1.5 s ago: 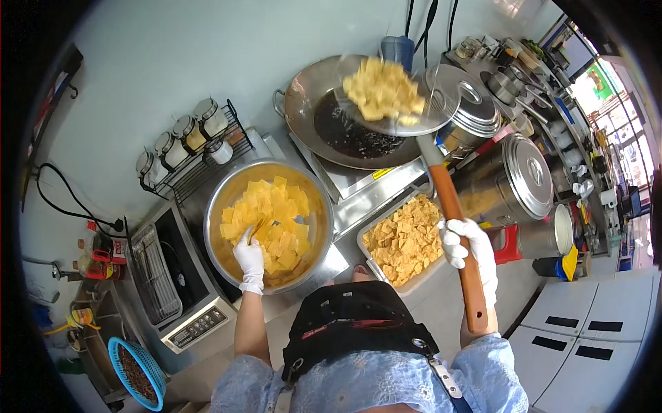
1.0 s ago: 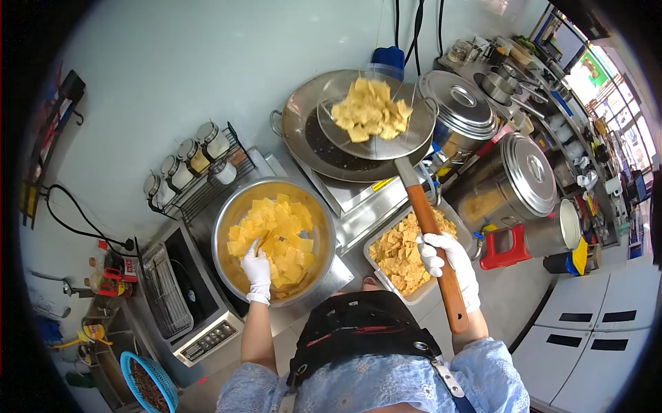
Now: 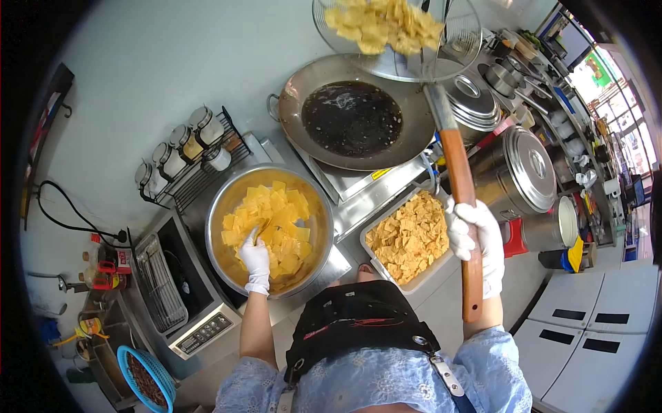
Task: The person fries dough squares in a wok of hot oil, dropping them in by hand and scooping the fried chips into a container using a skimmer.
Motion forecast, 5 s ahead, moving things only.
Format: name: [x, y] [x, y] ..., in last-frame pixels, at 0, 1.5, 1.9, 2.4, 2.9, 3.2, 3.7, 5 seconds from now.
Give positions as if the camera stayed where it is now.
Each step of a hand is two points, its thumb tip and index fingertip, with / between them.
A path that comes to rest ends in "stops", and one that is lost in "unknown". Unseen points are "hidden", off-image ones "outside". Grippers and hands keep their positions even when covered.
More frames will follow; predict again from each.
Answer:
wire skimmer with wooden handle: [437, 101] [465, 243] [463, 241] [497, 243] [497, 158] [409, 131] [380, 138] [425, 107]
batch of golden fried chips: [385, 25] [457, 221] hidden hidden hidden hidden hidden hidden
handful of yellow dough squares: hidden hidden [250, 222] [325, 122] [362, 109] stops
left hand: [259, 241]/[256, 229] [259, 220]/[256, 210] [254, 224]/[252, 213] [332, 115]/[330, 106] [300, 120]/[300, 118] [248, 209]/[249, 207] [241, 238]/[241, 236] [249, 240]/[249, 238]
right hand: [462, 206]/[451, 207] [450, 283]/[451, 285] [451, 282]/[451, 285] [478, 288]/[478, 290] [502, 239]/[494, 239] [440, 179]/[431, 185] [412, 179]/[406, 186] [457, 175]/[463, 174]

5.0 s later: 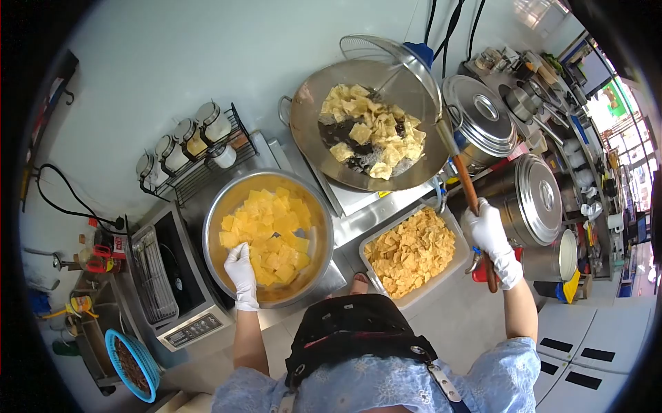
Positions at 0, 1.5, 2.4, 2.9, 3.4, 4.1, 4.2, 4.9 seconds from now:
wire skimmer with wooden handle: [445, 132] [442, 170] [399, 172] [412, 176] [417, 178] [412, 171] [416, 170] [449, 178]
handful of yellow dough squares: [374, 128] [420, 118] [376, 103] [380, 91] [376, 100] [353, 106] [352, 101] [374, 74]
left hand: [246, 246]/[246, 244] [237, 253]/[238, 251] [234, 249]/[234, 247] [285, 237]/[270, 222] [433, 230]/[431, 235] [414, 212]/[412, 219] [421, 210]/[418, 215] [443, 222]/[438, 227]
right hand: [467, 210]/[473, 208] [456, 238]/[453, 244] [419, 237]/[415, 243] [419, 258]/[414, 264] [419, 257]/[418, 259] [427, 249]/[399, 260] [438, 255]/[408, 264] [440, 276]/[432, 285]

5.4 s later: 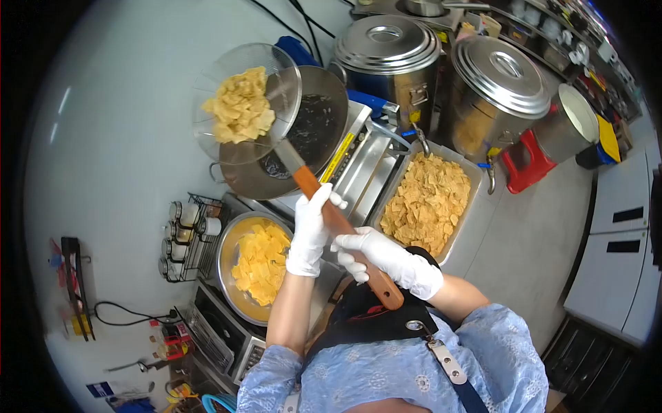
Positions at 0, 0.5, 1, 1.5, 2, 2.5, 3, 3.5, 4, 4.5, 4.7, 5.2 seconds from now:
wire skimmer with wooden handle: [287, 153] [281, 167] [269, 181] [272, 193] [270, 192] [270, 185] [271, 179] [272, 184] [233, 148] [255, 165] [272, 178] [403, 172]
handful of yellow dough squares: [240, 105] [218, 121] [205, 132] [222, 156] [223, 152] [234, 153] [236, 146] [237, 153] [185, 123] [206, 134] [219, 129] [331, 84]
left hand: [327, 185]/[333, 195] [331, 190]/[338, 197] [323, 199]/[329, 200] [323, 209]/[330, 211] [320, 209]/[326, 210] [319, 203]/[325, 205] [319, 198]/[324, 200] [321, 202]/[328, 206] [294, 172]/[300, 173] [314, 189]/[322, 190] [327, 194]/[335, 198] [295, 229]/[286, 222]
right hand: [338, 237]/[336, 249] [342, 241]/[339, 253] [327, 252]/[325, 263] [324, 260]/[322, 269] [319, 260]/[317, 268] [317, 250]/[314, 261] [317, 244]/[315, 254] [320, 249]/[318, 260] [302, 242]/[303, 250] [320, 253]/[317, 262] [328, 254]/[325, 263] [450, 305]/[441, 309]

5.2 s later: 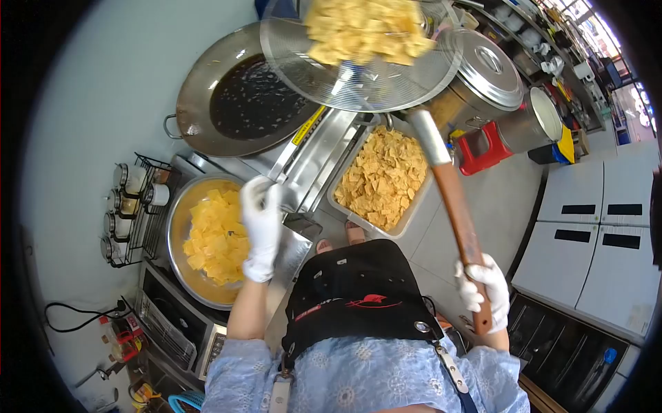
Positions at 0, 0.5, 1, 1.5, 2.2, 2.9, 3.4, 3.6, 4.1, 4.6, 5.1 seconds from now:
wire skimmer with wooden handle: [426, 132] [437, 188] [421, 169] [427, 170] [435, 180] [450, 167] [452, 151] [457, 145] [447, 79] [261, 112] [258, 132]
handful of yellow dough squares: [367, 29] [420, 147] hidden hidden hidden hidden hidden hidden hidden hidden hidden
handful of yellow dough squares: hidden hidden hidden hidden hidden [195, 249] [163, 232] [173, 145] [245, 84] [215, 100] [215, 100]
left hand: [279, 190]/[266, 182] [259, 243]/[223, 224] [254, 249]/[217, 232] [254, 250]/[224, 235] [247, 244]/[224, 228] [203, 253]/[195, 246] [179, 230]/[172, 220] [183, 143]/[177, 129] [228, 78]/[206, 80] [174, 210]/[169, 204] [201, 258]/[203, 252]
right hand: [474, 267]/[461, 272] [441, 246]/[441, 251] [411, 220]/[411, 225] [427, 233]/[429, 235] [435, 238]/[435, 242] [456, 240]/[456, 242] [467, 233]/[462, 235] [473, 233]/[468, 233] [485, 216]/[477, 215] [343, 167]/[338, 179] [344, 167]/[336, 181]

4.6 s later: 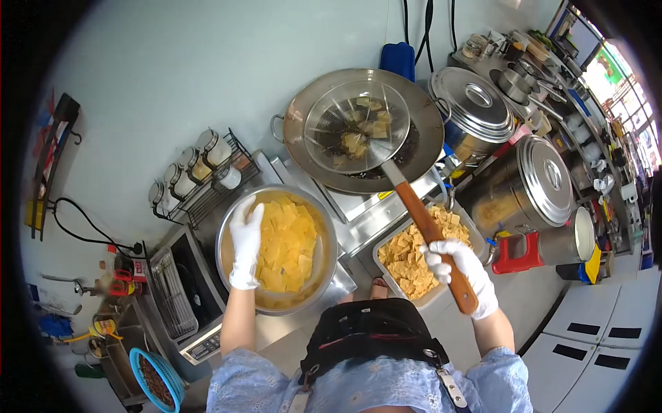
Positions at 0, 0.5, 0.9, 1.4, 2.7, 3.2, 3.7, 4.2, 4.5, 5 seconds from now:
wire skimmer with wooden handle: [391, 170] [380, 185] [385, 177] [409, 136] [421, 165] [418, 153] [420, 139] [425, 172] [425, 131] [415, 137]
handful of yellow dough squares: [364, 126] [364, 126] [364, 126] [345, 145] [340, 141] [352, 133] [357, 131] [349, 140] [358, 133] [349, 140]
left hand: [262, 206]/[257, 197] [257, 257]/[260, 252] [260, 261]/[264, 257] [264, 267]/[269, 264] [284, 271]/[289, 269] [282, 276]/[288, 274] [283, 276]/[287, 273] [279, 275]/[284, 272] [283, 271]/[287, 267] [281, 276]/[286, 273]
right hand: [437, 243]/[428, 250] [436, 243]/[426, 251] [439, 234]/[430, 241] [448, 227]/[446, 227] [473, 267]/[471, 266] [462, 251]/[460, 251] [455, 238]/[455, 232] [474, 271]/[472, 267] [466, 230]/[469, 227] [454, 231]/[459, 227]

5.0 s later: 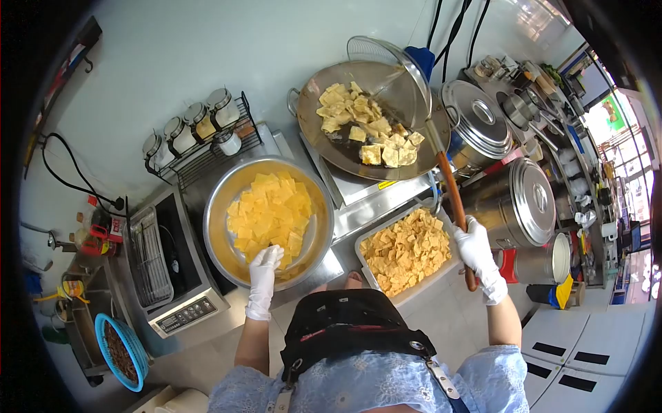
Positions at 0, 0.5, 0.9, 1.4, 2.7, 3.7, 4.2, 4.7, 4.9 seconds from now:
wire skimmer with wooden handle: [432, 134] [421, 170] [367, 149] [408, 155] [405, 154] [453, 159] [416, 175] [417, 156] [411, 164]
handful of yellow dough squares: [368, 124] [352, 125] [335, 115] [376, 117] [387, 98] [435, 119] [384, 135] [391, 87] [401, 110]
left hand: [273, 249]/[279, 247] [266, 251]/[271, 248] [257, 252]/[264, 248] [267, 246]/[273, 242] [406, 205]/[410, 207] [465, 197]/[462, 206] [443, 209]/[443, 216] [438, 207]/[430, 214] [433, 206]/[427, 213]
right hand: [455, 226]/[459, 223] [415, 243]/[415, 248] [382, 206]/[377, 210] [440, 227]/[431, 231] [416, 243]/[405, 247] [446, 241]/[445, 242] [441, 257]/[434, 260] [436, 255]/[427, 258] [428, 248]/[418, 252]

